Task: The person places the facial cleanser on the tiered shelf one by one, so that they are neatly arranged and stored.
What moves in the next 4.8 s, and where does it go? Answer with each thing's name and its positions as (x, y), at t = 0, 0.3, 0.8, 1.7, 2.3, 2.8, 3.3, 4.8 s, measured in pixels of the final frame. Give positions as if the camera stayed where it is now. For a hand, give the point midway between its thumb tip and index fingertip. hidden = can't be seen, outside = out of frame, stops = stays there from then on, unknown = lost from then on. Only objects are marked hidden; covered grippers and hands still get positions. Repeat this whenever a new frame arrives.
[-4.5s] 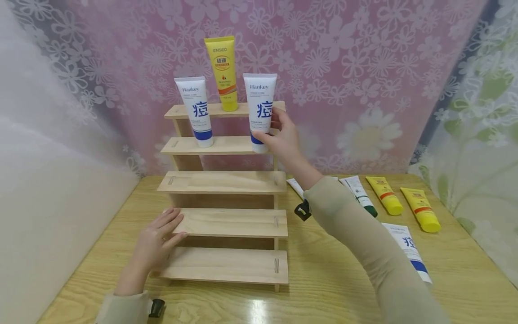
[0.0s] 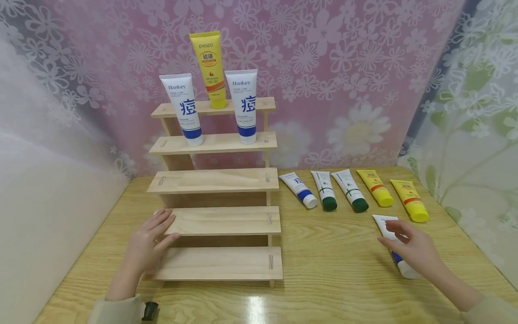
white and blue Hankey cleanser tube: (393, 243) (393, 243) (393, 243) (392, 243) (392, 244) (391, 243) (381, 235) (315, 201)
right hand: (386, 228) (396, 230) (406, 233) (402, 235) (400, 236) (402, 234) (391, 229) (325, 196)

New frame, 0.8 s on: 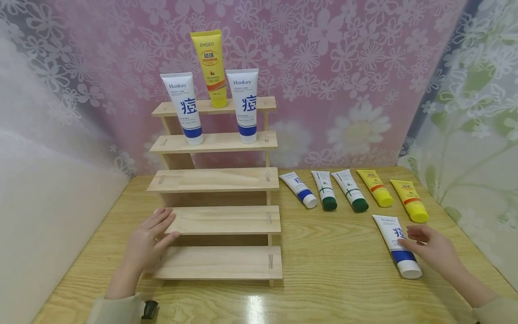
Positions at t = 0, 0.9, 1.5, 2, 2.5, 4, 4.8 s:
white and blue Hankey cleanser tube: (396, 243) (394, 243) (393, 243) (394, 242) (384, 235) (317, 199) (272, 182)
right hand: (405, 233) (401, 235) (400, 236) (402, 234) (391, 229) (325, 196) (280, 181)

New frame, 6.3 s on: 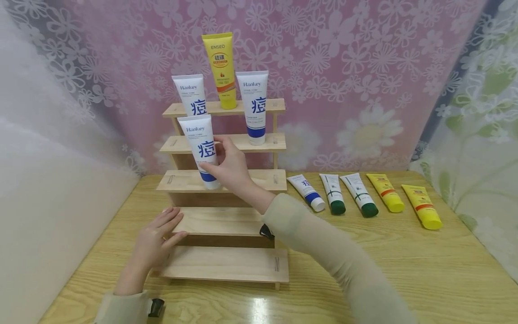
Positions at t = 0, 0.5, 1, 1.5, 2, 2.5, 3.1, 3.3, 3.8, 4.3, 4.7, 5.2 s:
white and blue Hankey cleanser tube: (203, 151) (195, 153) stops
right hand: (211, 151) (203, 151) (202, 151) (201, 153) (217, 156) (252, 175) (297, 191) (305, 192) (312, 191) (314, 187) stops

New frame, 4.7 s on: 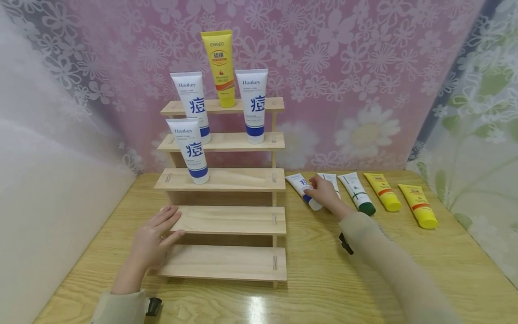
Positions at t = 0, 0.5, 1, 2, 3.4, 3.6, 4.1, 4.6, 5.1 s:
white and blue Hankey cleanser tube: (303, 189) (304, 189) (303, 189) (305, 186) (307, 172) (304, 170) (292, 162) (279, 156) (264, 150)
right hand: (312, 185) (312, 187) (309, 190) (311, 190) (313, 178) (310, 178) (297, 170) (283, 163) (269, 158)

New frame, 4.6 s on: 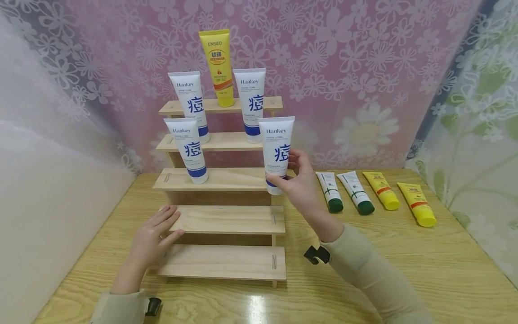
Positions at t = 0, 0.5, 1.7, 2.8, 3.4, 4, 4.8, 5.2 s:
white and blue Hankey cleanser tube: (277, 155) (262, 149) (250, 150) stops
right hand: (282, 163) (267, 158) (257, 156) (266, 162) (286, 173) (302, 181) (321, 184) (334, 184)

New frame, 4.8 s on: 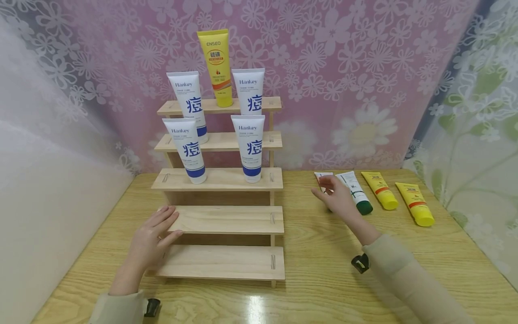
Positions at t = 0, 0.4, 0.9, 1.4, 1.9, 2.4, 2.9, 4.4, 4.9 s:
white cleanser tube with green cap: (323, 179) (323, 179) (323, 179) (328, 191) (327, 189) (327, 188) (327, 191) (322, 193) (306, 203)
right hand: (320, 184) (333, 185) (340, 189) (339, 191) (332, 194) (331, 195) (330, 198) (321, 203) (303, 210)

